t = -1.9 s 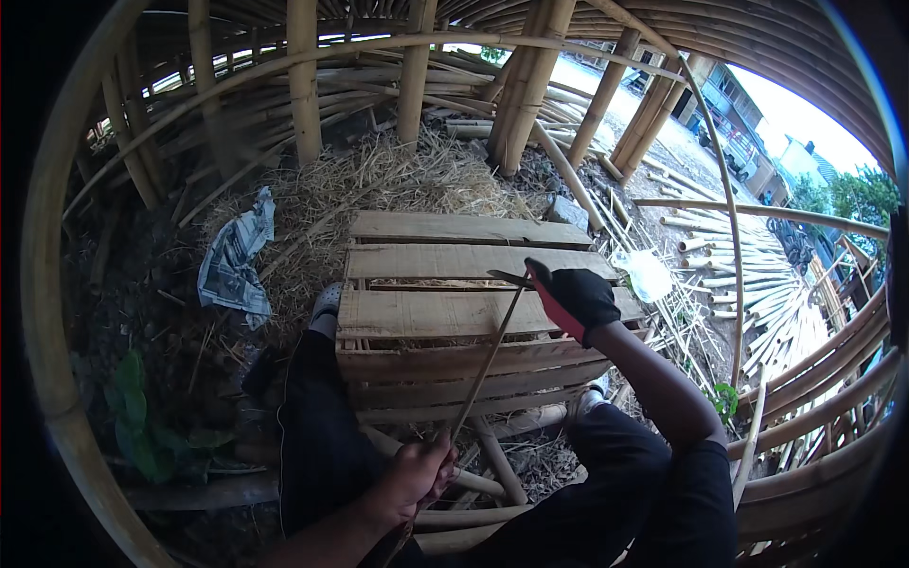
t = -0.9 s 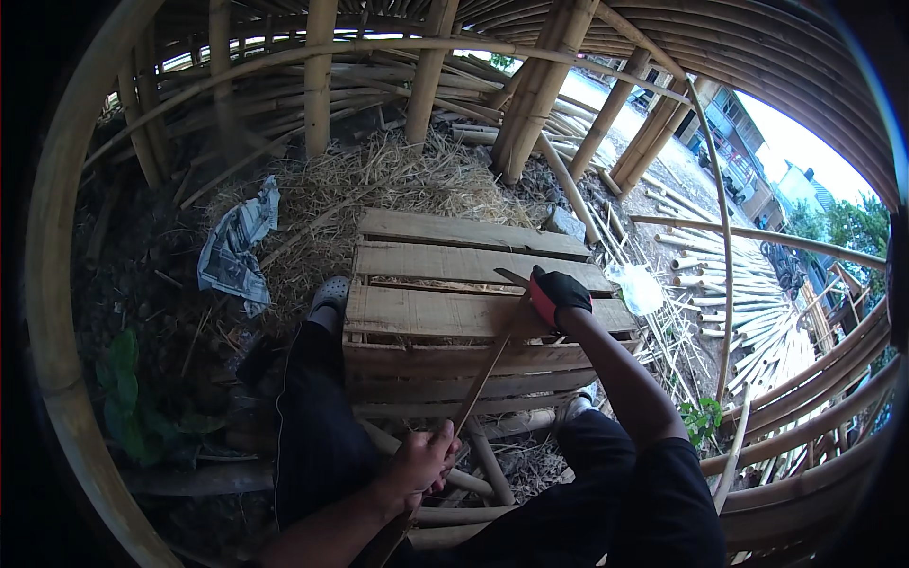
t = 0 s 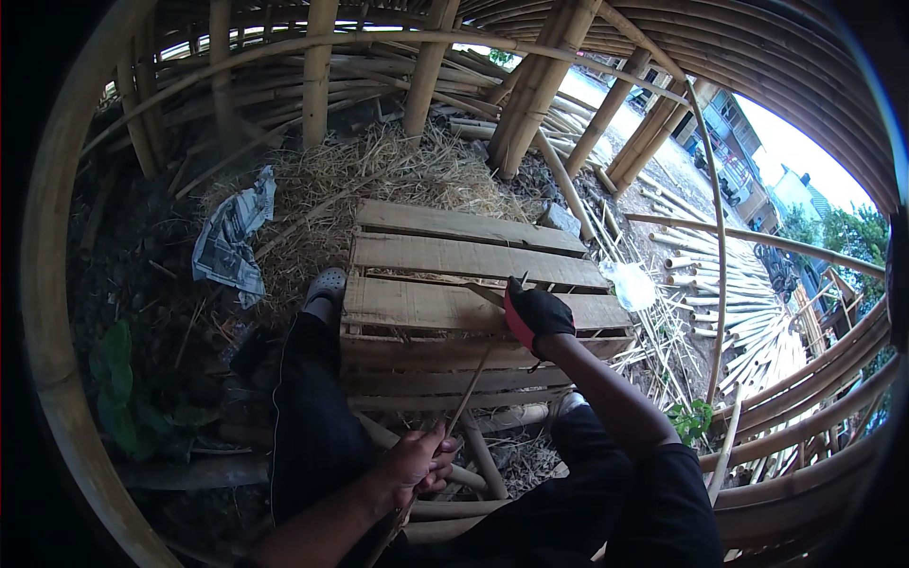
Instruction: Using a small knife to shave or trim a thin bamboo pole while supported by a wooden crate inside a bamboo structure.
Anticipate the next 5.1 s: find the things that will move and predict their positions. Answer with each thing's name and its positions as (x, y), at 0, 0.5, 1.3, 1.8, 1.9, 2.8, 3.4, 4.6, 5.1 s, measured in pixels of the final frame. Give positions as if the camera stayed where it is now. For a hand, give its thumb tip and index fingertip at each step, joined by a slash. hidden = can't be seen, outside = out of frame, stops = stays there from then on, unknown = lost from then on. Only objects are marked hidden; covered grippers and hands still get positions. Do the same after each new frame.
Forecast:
thin bamboo strip: (467, 393) (466, 403) (487, 415) (465, 409) (466, 409) (478, 411) (466, 425) (485, 410) (485, 409)
small knife: (497, 300) (484, 334) (535, 319) (490, 330) (497, 330) (525, 320) (468, 401) (523, 325) (510, 340)
left hand: (442, 417)/(444, 447) (441, 424)/(442, 456) (459, 446)/(458, 481) (437, 437)/(439, 474) (436, 439)/(440, 474) (440, 440)/(444, 472) (444, 439)/(442, 469) (453, 440)/(450, 475) (450, 442)/(447, 477)
right hand: (516, 282)/(523, 308) (500, 315)/(514, 339) (556, 300)/(553, 341) (513, 334)/(484, 341) (505, 334)/(483, 345) (548, 295)/(549, 330) (493, 373)/(501, 402) (548, 308)/(549, 339) (529, 343)/(535, 321)

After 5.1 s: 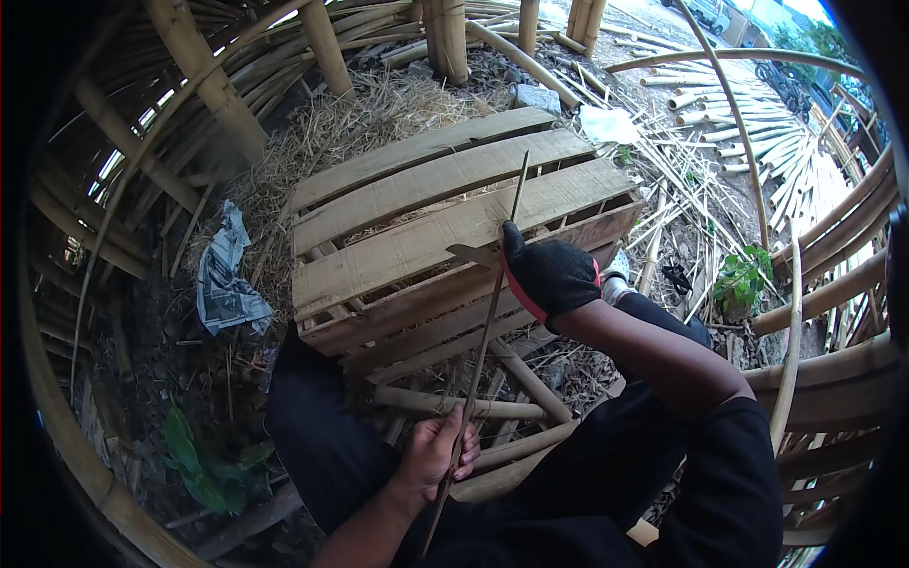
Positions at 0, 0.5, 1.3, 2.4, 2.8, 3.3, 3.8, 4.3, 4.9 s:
thin bamboo strip: (483, 349) (472, 371) (496, 333) (484, 348) (480, 348) (478, 350) (470, 355) (461, 363) (463, 334)
small knife: (489, 258) (463, 343) (506, 239) (476, 313) (472, 313) (466, 323) (467, 332) (483, 345) (484, 243)
left hand: (455, 399)/(464, 438) (453, 397)/(464, 430) (453, 411)/(474, 447) (450, 407)/(465, 434) (449, 405)/(464, 431) (446, 404)/(462, 430) (447, 402)/(460, 434) (436, 401)/(452, 428) (434, 400)/(451, 428)
right hand: (510, 254)/(511, 224) (488, 325)/(477, 290) (518, 205)/(545, 248) (478, 304)/(493, 312) (480, 305)/(483, 305) (471, 321)/(465, 324) (470, 295)/(487, 345) (460, 319)/(466, 357) (499, 258)/(494, 254)

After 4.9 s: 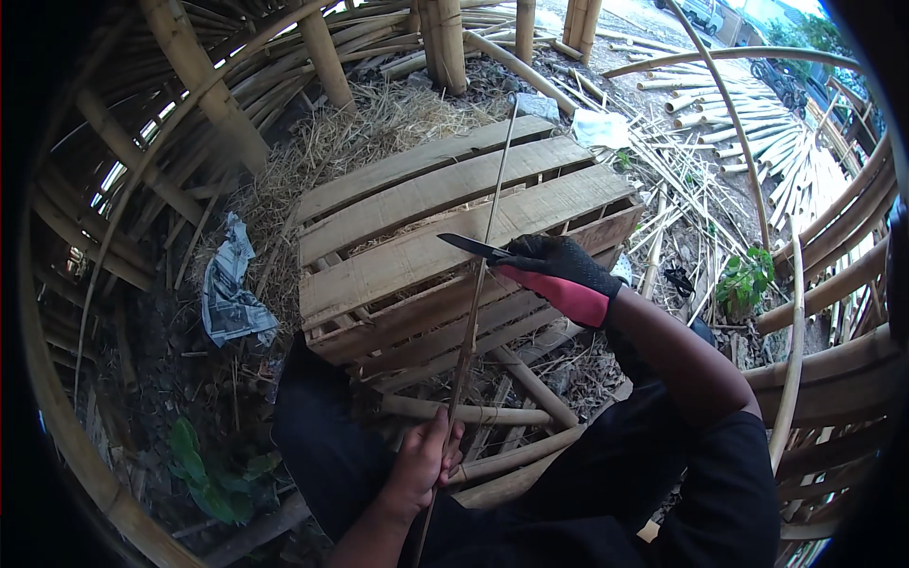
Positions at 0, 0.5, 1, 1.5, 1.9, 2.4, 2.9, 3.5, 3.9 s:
thin bamboo strip: (469, 341) (480, 338) (484, 335) (484, 333) (473, 325) (485, 346) (465, 322) (469, 313) (445, 295)
small knife: (487, 251) (483, 288) (559, 176) (504, 254) (606, 143) (482, 317) (509, 203) (467, 234) (412, 367)
left hand: (441, 407)/(458, 434) (444, 409)/(452, 447) (444, 408)/(452, 447) (447, 408)/(455, 446) (441, 412)/(451, 449) (448, 406)/(458, 442) (425, 406)/(437, 455) (422, 426)/(472, 471) (390, 396)/(428, 386)
right hand: (502, 266)/(497, 262) (504, 291)/(515, 285) (586, 182)/(587, 181) (523, 234)/(531, 230) (609, 118)/(627, 136) (497, 327)/(482, 280) (516, 219)/(514, 181) (486, 227)/(473, 212) (453, 334)/(418, 317)

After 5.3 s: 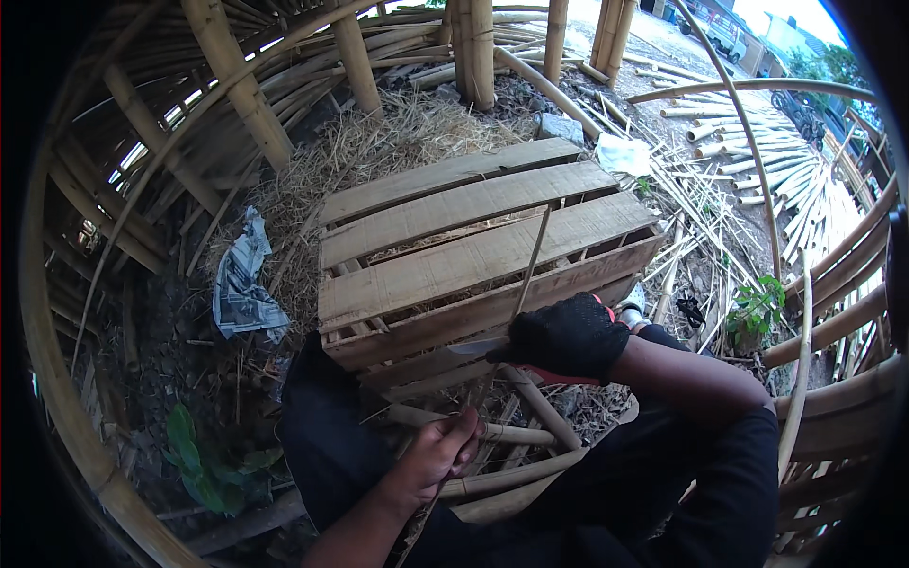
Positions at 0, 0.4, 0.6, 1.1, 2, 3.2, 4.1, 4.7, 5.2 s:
thin bamboo strip: (486, 389) (502, 391) (507, 387) (507, 378) (541, 322) (501, 340) (460, 346) (454, 351) (467, 352)
small knife: (494, 346) (512, 353) (525, 342) (562, 262) (581, 242) (517, 306) (511, 187) (489, 257) (517, 191)
left hand: (470, 406)/(478, 436) (481, 410)/(490, 434) (487, 404)/(496, 431) (490, 391)/(495, 422) (535, 332)/(531, 370) (490, 334)/(491, 377) (442, 346)/(443, 390) (441, 351)/(439, 393) (450, 359)/(447, 400)
right hand: (504, 355)/(534, 340) (529, 345)/(523, 324) (540, 329)/(527, 304) (575, 260)/(575, 246) (602, 263)/(605, 252) (530, 277)/(537, 280) (507, 204)/(514, 189) (512, 222)/(510, 203) (535, 177)/(547, 196)

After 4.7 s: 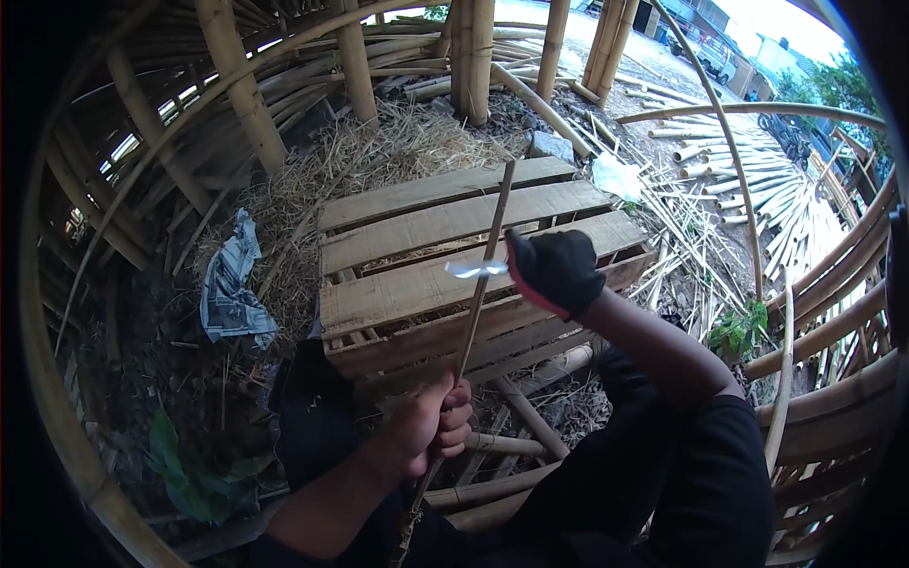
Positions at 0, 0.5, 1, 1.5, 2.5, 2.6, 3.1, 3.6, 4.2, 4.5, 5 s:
thin bamboo strip: (463, 358) (475, 359) (482, 360) (462, 368) (456, 369) (461, 368) (471, 375) (491, 368) (484, 369) (513, 348) (510, 349)
small knife: (496, 268) (524, 206) (561, 183) (487, 299) (460, 308) (466, 306) (488, 276) (523, 250) (491, 318) (553, 229) (576, 208)
left hand: (450, 358)/(448, 399) (459, 366)/(455, 406) (468, 361)/(468, 401) (458, 369)/(459, 401) (447, 364)/(447, 396) (451, 369)/(451, 398) (462, 380)/(460, 409) (477, 380)/(473, 412) (473, 365)/(482, 402) (488, 367)/(489, 417) (488, 367)/(492, 402)
right hand: (520, 236)/(518, 218) (542, 194)/(551, 213) (569, 183)/(569, 200) (510, 280)/(506, 263) (483, 276)/(487, 267) (484, 279)/(488, 267) (501, 250)/(521, 258) (530, 220)/(563, 247) (510, 338)/(504, 290) (551, 254)/(550, 229) (588, 181)/(588, 234)

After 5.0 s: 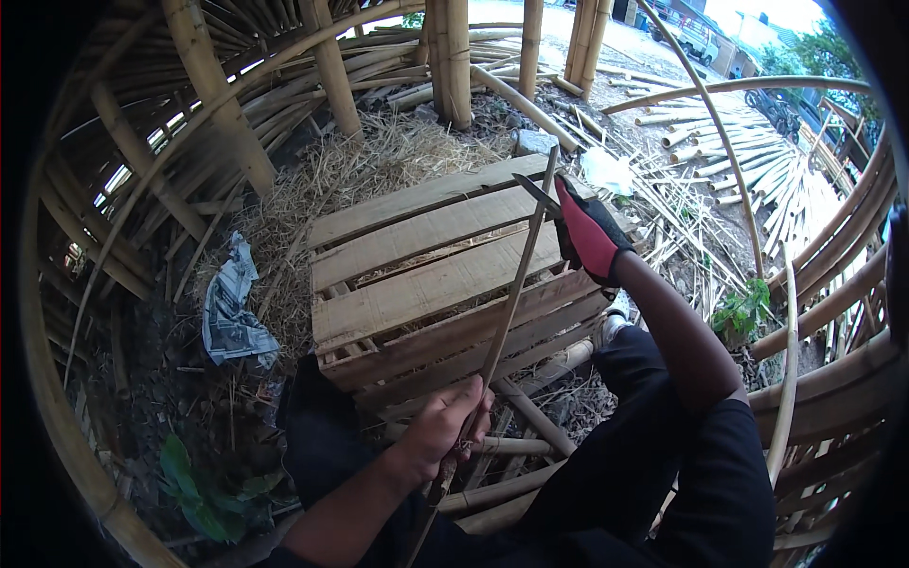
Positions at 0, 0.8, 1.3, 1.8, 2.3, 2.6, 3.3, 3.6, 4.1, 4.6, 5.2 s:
thin bamboo strip: (494, 354) (480, 360) (471, 362) (463, 358) (463, 353) (461, 356) (453, 360) (458, 359) (465, 357) (485, 341) (462, 359)
small knife: (550, 206) (523, 209) (508, 226) (502, 232) (503, 227) (503, 231) (469, 285) (468, 292) (476, 278) (514, 230) (489, 267)
left hand: (473, 373)/(480, 408) (456, 384)/(461, 424) (449, 381)/(453, 421) (442, 375)/(446, 413) (440, 375)/(444, 411) (442, 375)/(445, 409) (438, 380)/(444, 404) (440, 382)/(445, 407) (448, 372)/(460, 396) (458, 376)/(470, 412) (444, 372)/(450, 411)
right hand: (560, 176)/(566, 230) (547, 179)/(550, 210) (534, 187)/(542, 220) (521, 204)/(531, 234) (521, 203)/(531, 237) (522, 206)/(532, 244) (502, 243)/(512, 276) (498, 251)/(514, 287) (492, 254)/(492, 272) (551, 182)/(536, 229) (518, 226)/(522, 262)

